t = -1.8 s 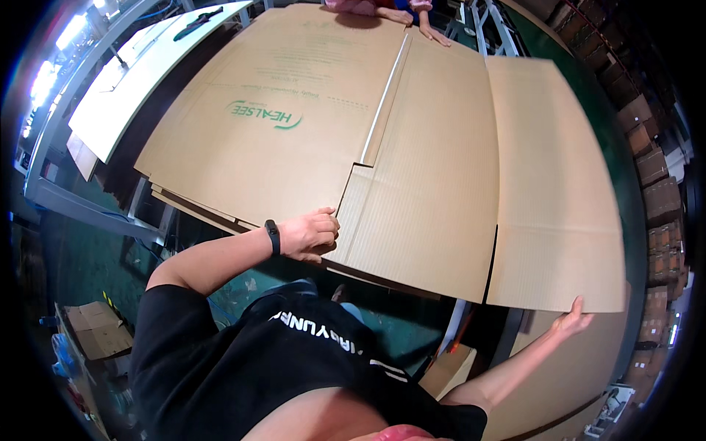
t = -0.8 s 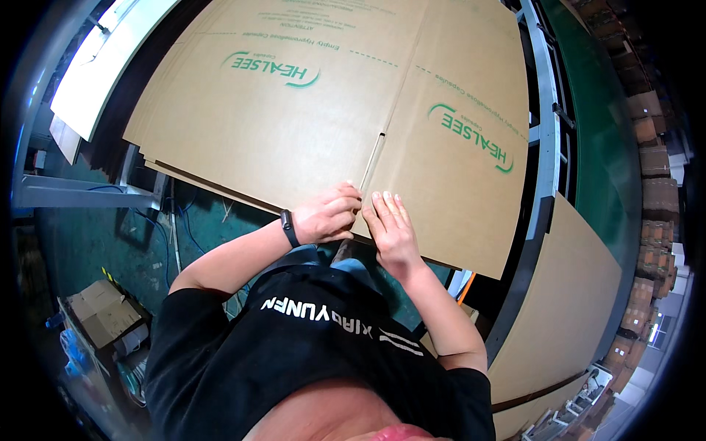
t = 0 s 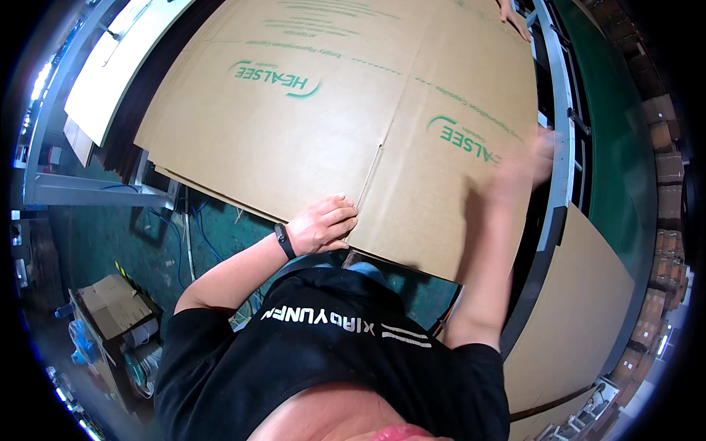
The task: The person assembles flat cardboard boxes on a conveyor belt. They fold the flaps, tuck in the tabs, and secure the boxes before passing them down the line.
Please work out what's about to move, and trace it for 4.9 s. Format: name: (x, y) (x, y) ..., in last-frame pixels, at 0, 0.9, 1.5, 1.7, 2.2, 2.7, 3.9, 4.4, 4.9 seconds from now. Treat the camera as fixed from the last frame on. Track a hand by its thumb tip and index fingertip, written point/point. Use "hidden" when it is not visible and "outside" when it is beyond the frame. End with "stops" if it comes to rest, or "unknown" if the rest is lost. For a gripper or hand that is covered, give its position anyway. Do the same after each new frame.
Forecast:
flat HEALSEE cardboard box: (353, 121) (365, 96) (369, 86) (354, 84) (362, 90) (394, 101) (414, 105) (433, 91) (433, 91)
flat HEALSEE cardboard box: (568, 309) (568, 309) (568, 309) (568, 309) (568, 309) (568, 309) (596, 324) (607, 307) (589, 284)
left hand: (348, 247)/(355, 223) (312, 228)/(322, 203) (324, 222)/(338, 200) (356, 242)/(362, 218) (358, 261)/(367, 241) (347, 251)/(360, 230) (393, 253)/(418, 236) (527, 303)/(515, 294) (556, 286)/(555, 279)
right hand: (476, 146)/(499, 124) (489, 186)/(500, 201) (502, 182)/(500, 186) (518, 184)/(513, 193) (521, 223)/(515, 228) (524, 256)/(536, 253) (569, 314)/(567, 307) (615, 394)/(620, 383) (557, 327)/(550, 329)

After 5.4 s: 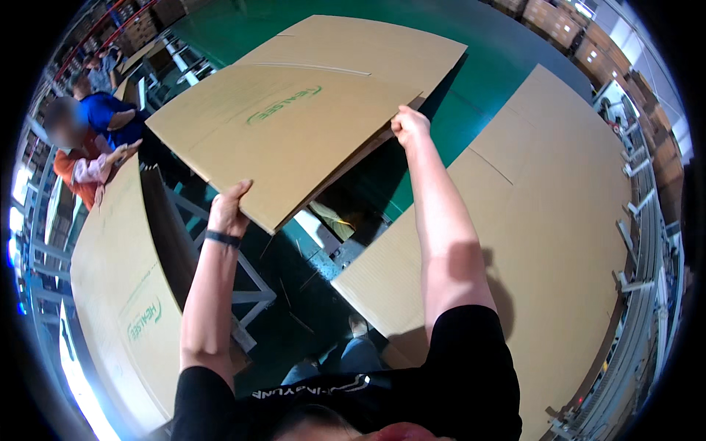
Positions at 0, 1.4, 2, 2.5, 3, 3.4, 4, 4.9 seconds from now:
flat HEALSEE cardboard box: (309, 110) (126, 359) (120, 348) (107, 345) (104, 373) (122, 366) (123, 358) (131, 337)
left hand: (253, 175)/(256, 167) (146, 420)/(140, 413) (172, 407)/(167, 400) (172, 407)/(165, 402) (170, 406)/(164, 401) (168, 406)/(163, 402) (167, 408)/(159, 402) (173, 407)/(158, 392)
right hand: (402, 114)/(410, 109) (168, 428)/(176, 429) (307, 320)/(296, 309) (271, 208)/(280, 173) (117, 398)/(104, 395) (165, 398)/(157, 393) (169, 406)/(160, 401) (190, 297)/(195, 278)

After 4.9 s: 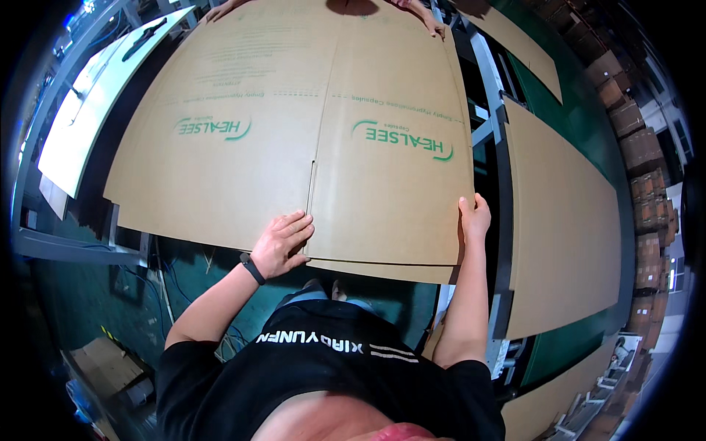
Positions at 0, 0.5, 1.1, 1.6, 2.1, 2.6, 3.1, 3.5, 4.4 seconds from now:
flat HEALSEE cardboard box: (303, 132) (302, 131) (296, 126) (311, 116) (316, 119) (304, 120) (323, 118) stops
flat HEALSEE cardboard box: (557, 397) (557, 397) (557, 397) (557, 397) (557, 397) (590, 287) (597, 201) (638, 282) (473, 168)
left hand: (305, 258)/(312, 227) (300, 262)/(309, 233) (302, 261)/(308, 232) (293, 259)/(300, 229) (263, 243)/(276, 222) (266, 245)/(271, 223) (500, 284)/(499, 278) (510, 274)/(508, 268) (332, 223)/(339, 181)
right hand: (462, 198)/(476, 192) (463, 206)/(476, 203) (460, 205)/(475, 202) (451, 206)/(471, 203) (509, 316)/(521, 314) (498, 356)/(496, 353) (654, 325)/(647, 343) (573, 302)/(578, 302) (555, 283)/(556, 267)

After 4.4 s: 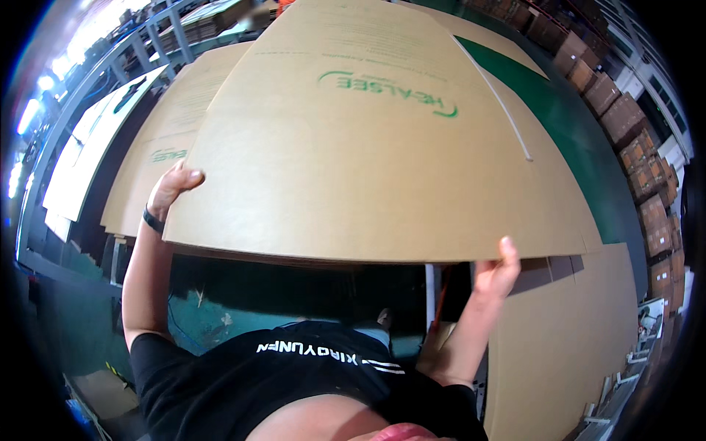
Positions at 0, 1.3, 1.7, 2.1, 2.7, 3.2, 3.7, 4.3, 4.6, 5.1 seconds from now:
flat HEALSEE cardboard box: (375, 143) (265, 95) (173, 101) (161, 139) (185, 118) (214, 105) (213, 114) (185, 129) (184, 135) (284, 127)
left hand: (200, 169)/(220, 152) (231, 251)/(235, 241) (236, 252)/(238, 239) (241, 249)/(240, 237) (209, 252)/(222, 227) (220, 269)/(239, 254) (218, 250)/(232, 238) (240, 250)/(241, 226) (239, 251)/(242, 229) (229, 252)/(238, 232)
right hand: (504, 239)/(505, 224) (521, 247)/(509, 238) (504, 174)/(512, 160) (282, 238)/(267, 219) (413, 143)/(413, 150) (426, 143)/(433, 165) (418, 146)/(420, 164) (250, 208)/(246, 202) (245, 216)/(245, 212) (446, 254)/(450, 246)

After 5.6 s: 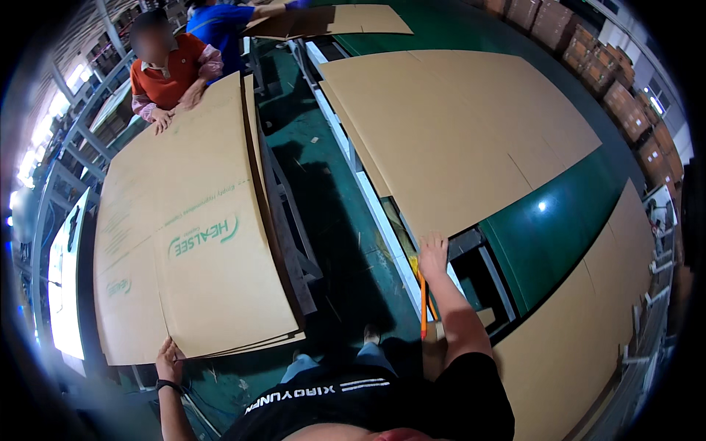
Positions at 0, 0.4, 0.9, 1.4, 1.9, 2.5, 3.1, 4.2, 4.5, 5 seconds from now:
flat HEALSEE cardboard box: (182, 232) (174, 235) (90, 320) stops
flat HEALSEE cardboard box: (585, 320) (585, 320) (552, 292) (542, 268) (529, 237) (516, 146) (446, 154) (156, 264) (156, 251) (162, 238)
left hand: (178, 360)/(174, 340) (170, 347)/(176, 341) (216, 270)/(215, 271) (220, 263)/(219, 264) (226, 255)/(235, 248) (426, 306)/(436, 308) (398, 253)/(397, 247) (168, 369)/(155, 343) (189, 372)/(172, 348) (170, 365)/(163, 344)
right hand: (421, 254)/(424, 237) (413, 242)/(414, 224) (530, 397)/(539, 401) (529, 419)/(530, 421) (496, 369)/(495, 367) unknown

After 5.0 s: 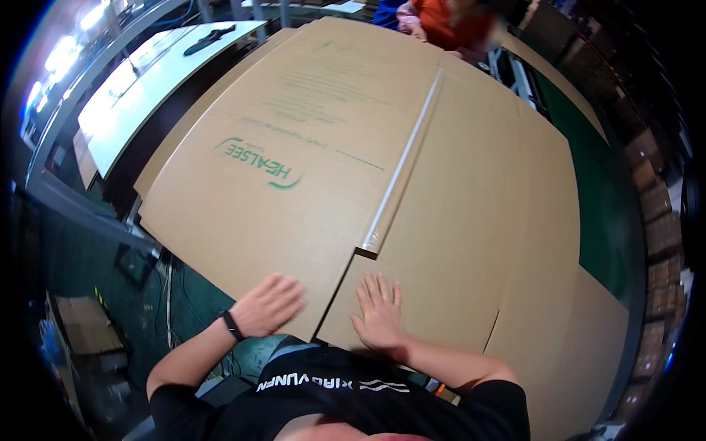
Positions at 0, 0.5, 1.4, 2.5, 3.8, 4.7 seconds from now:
flat HEALSEE cardboard box: (381, 182) (360, 183) (387, 211) (335, 210) (392, 222) (375, 183)
flat HEALSEE cardboard box: hidden hidden outside outside outside (614, 300)
left hand: (288, 325)/(298, 299) (309, 324)/(321, 309) (317, 339)/(323, 336) (320, 338)/(313, 330) (300, 331)/(322, 309) (264, 307)/(274, 282)
right hand: (351, 318)/(360, 284) (354, 324)/(358, 294) (542, 358)/(548, 365) (327, 341)/(322, 319) (469, 335)/(477, 331) (554, 321)/(556, 317)

